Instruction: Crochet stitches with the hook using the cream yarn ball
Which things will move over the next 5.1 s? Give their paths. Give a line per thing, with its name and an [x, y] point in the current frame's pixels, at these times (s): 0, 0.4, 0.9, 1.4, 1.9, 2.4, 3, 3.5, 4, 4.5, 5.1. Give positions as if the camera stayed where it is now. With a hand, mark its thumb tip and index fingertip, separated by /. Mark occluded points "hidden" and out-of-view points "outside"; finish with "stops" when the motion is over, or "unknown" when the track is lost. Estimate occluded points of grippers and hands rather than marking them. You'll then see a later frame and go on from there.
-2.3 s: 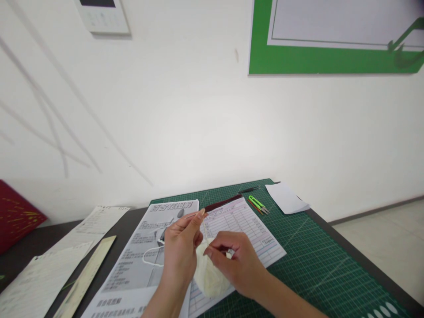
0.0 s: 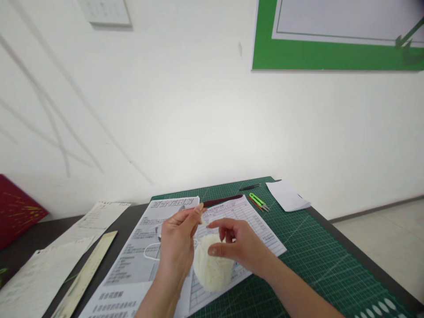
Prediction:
dark red crochet hook: [221, 201] [233, 210] [212, 196] [220, 200] [231, 208] [219, 201] [220, 201] [246, 219] [251, 220] [249, 229] [260, 221]
cream yarn strand: [201, 216] [216, 223] [197, 232] [205, 225] [214, 225] [203, 230] [204, 225] [221, 230] [224, 222] [222, 225] [229, 223]
left hand: [205, 207]/[202, 213] [217, 214]/[215, 217] [199, 204]/[199, 207] [206, 209]/[204, 210] [216, 214]/[215, 216] [204, 207]/[203, 211] [205, 207]/[204, 211] [225, 218]/[227, 222] [231, 223]/[232, 227] [233, 223]/[234, 233] [232, 230]/[233, 245]
right hand: [205, 255]/[208, 234] [212, 233]/[212, 235] [201, 278]/[203, 282] [208, 244]/[215, 228] [215, 229]/[212, 231] [204, 262]/[205, 267] [207, 251]/[215, 235] [230, 214]/[222, 209] [231, 217]/[228, 211] [225, 219]/[221, 212] [231, 213]/[232, 210]

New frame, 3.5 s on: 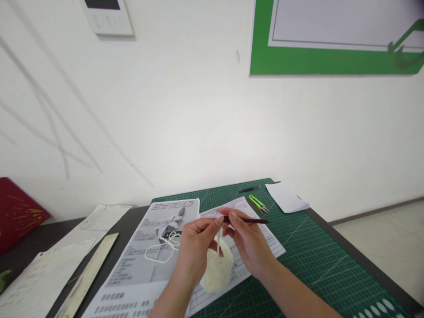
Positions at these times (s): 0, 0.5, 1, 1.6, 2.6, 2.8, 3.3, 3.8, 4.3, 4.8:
dark red crochet hook: [244, 220] [249, 220] [247, 230] [258, 222] [258, 238] [255, 251] [256, 231] [255, 234] [259, 239] [264, 236]
cream yarn strand: [220, 231] [222, 223] [221, 226] [228, 224] [205, 229] [208, 223] [215, 228] [213, 221] stops
left hand: [224, 219]/[226, 223] [230, 224]/[230, 228] [232, 224]/[233, 233] [230, 231]/[232, 246] [175, 210]/[185, 199] [182, 208]/[191, 190] [220, 231]/[225, 255] [223, 219]/[218, 201] [226, 221]/[218, 200] [228, 224]/[216, 198]
right hand: [229, 215]/[221, 210] [229, 217]/[227, 212] [224, 220]/[220, 213] [230, 214]/[231, 211] [228, 225]/[225, 223] [226, 232]/[221, 231] [228, 220]/[228, 217] [228, 221]/[228, 218] [236, 220]/[224, 217] [250, 216]/[232, 222]

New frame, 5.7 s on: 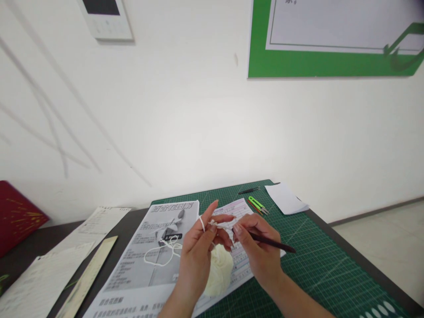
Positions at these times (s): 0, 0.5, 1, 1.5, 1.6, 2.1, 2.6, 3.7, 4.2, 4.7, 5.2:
dark red crochet hook: [264, 239] [263, 240] [254, 236] [245, 250] [244, 251] [252, 249] [249, 252] [250, 240] [248, 231] [244, 232] [250, 230]
left hand: [216, 222]/[218, 204] [216, 222]/[219, 204] [220, 224]/[213, 198] [224, 231]/[215, 197] [224, 232]/[217, 198] [223, 228]/[224, 210] [226, 227]/[221, 206] [222, 222]/[214, 199] [221, 224]/[208, 195] [223, 224]/[207, 196] [228, 226]/[210, 195]
right hand: [237, 227]/[239, 237] [237, 226]/[239, 238] [228, 227]/[227, 226] [226, 234]/[216, 221] [227, 233]/[216, 223] [229, 231]/[218, 222] [228, 233]/[219, 222] [231, 231]/[224, 223] [230, 229]/[227, 224] [228, 230]/[224, 222] [232, 225]/[227, 220]

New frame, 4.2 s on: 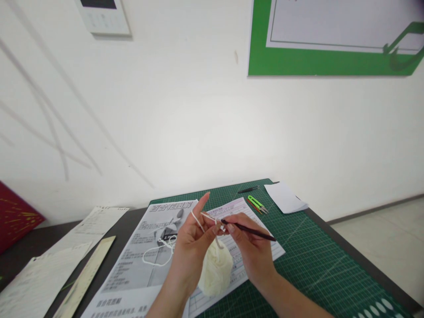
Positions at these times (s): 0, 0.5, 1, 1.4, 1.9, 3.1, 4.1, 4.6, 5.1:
dark red crochet hook: [248, 230] [244, 231] [250, 229] [253, 230] [253, 229] [245, 233] [241, 219] [240, 220] [239, 223]
cream yarn strand: [212, 221] [212, 222] [218, 226] [222, 230] [221, 230] [210, 222] stops
left hand: [220, 223]/[207, 194] [223, 223]/[206, 195] [228, 225]/[209, 194] [235, 239]/[205, 198] [236, 247]/[214, 197] [222, 225]/[199, 194] [221, 220]/[211, 199] [219, 219]/[211, 199] [223, 222]/[203, 193]
right hand: [229, 228]/[227, 223] [227, 229]/[224, 221] [232, 224]/[227, 219] [235, 223]/[231, 220] [236, 222]/[230, 221] [227, 229]/[224, 222] [233, 217]/[230, 213] [231, 220]/[230, 216] [225, 222]/[222, 216]

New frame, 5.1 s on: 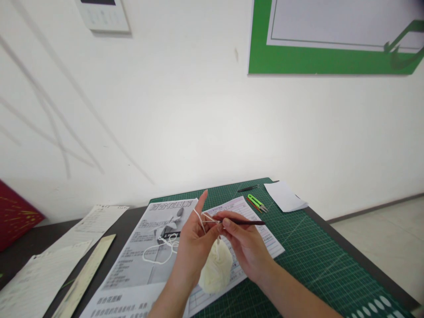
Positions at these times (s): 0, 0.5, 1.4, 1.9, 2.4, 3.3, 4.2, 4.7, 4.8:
dark red crochet hook: [238, 222] [246, 216] [243, 215] [253, 208] [251, 210] [245, 218] [243, 217] [246, 214] [246, 215]
cream yarn strand: [211, 220] [215, 217] [212, 218] [203, 215] [192, 228] [211, 228] [210, 224] [216, 220] [216, 220]
left hand: [223, 220]/[203, 192] [214, 215]/[222, 208] [205, 208]/[201, 233] [182, 205]/[176, 223] [148, 208]/[144, 210] [183, 203]/[202, 202] [202, 209]/[202, 250] [231, 228]/[222, 202] [231, 227]/[219, 201]
right hand: [225, 220]/[222, 215] [235, 209]/[230, 209] [227, 218]/[230, 212] [233, 211]/[236, 207] [231, 214]/[234, 210] [223, 223]/[226, 221] [227, 218]/[230, 215] [230, 214]/[233, 213] [230, 214]/[233, 213]

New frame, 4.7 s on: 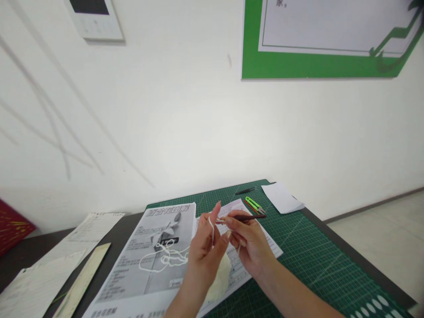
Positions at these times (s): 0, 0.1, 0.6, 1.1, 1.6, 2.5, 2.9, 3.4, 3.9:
dark red crochet hook: [242, 218] [243, 219] [248, 220] [245, 227] [245, 226] [244, 223] [240, 222] [239, 221] [240, 227]
cream yarn strand: [213, 225] [213, 225] [212, 223] [209, 224] [210, 223] [209, 225] [207, 225] [204, 223] [202, 223]
left hand: [228, 233]/[218, 207] [228, 232]/[216, 205] [223, 227]/[205, 199] [219, 224]/[206, 200] [221, 224]/[203, 198] [222, 226]/[206, 200] [218, 225]/[196, 195] [212, 223]/[184, 197] [212, 222]/[185, 196]
right hand: [227, 219]/[230, 217] [226, 219]/[230, 218] [226, 222]/[228, 219] [230, 226]/[224, 226] [230, 222]/[224, 223] [227, 223]/[223, 223] [232, 215]/[224, 219] [229, 219]/[224, 216] [228, 225]/[222, 223]

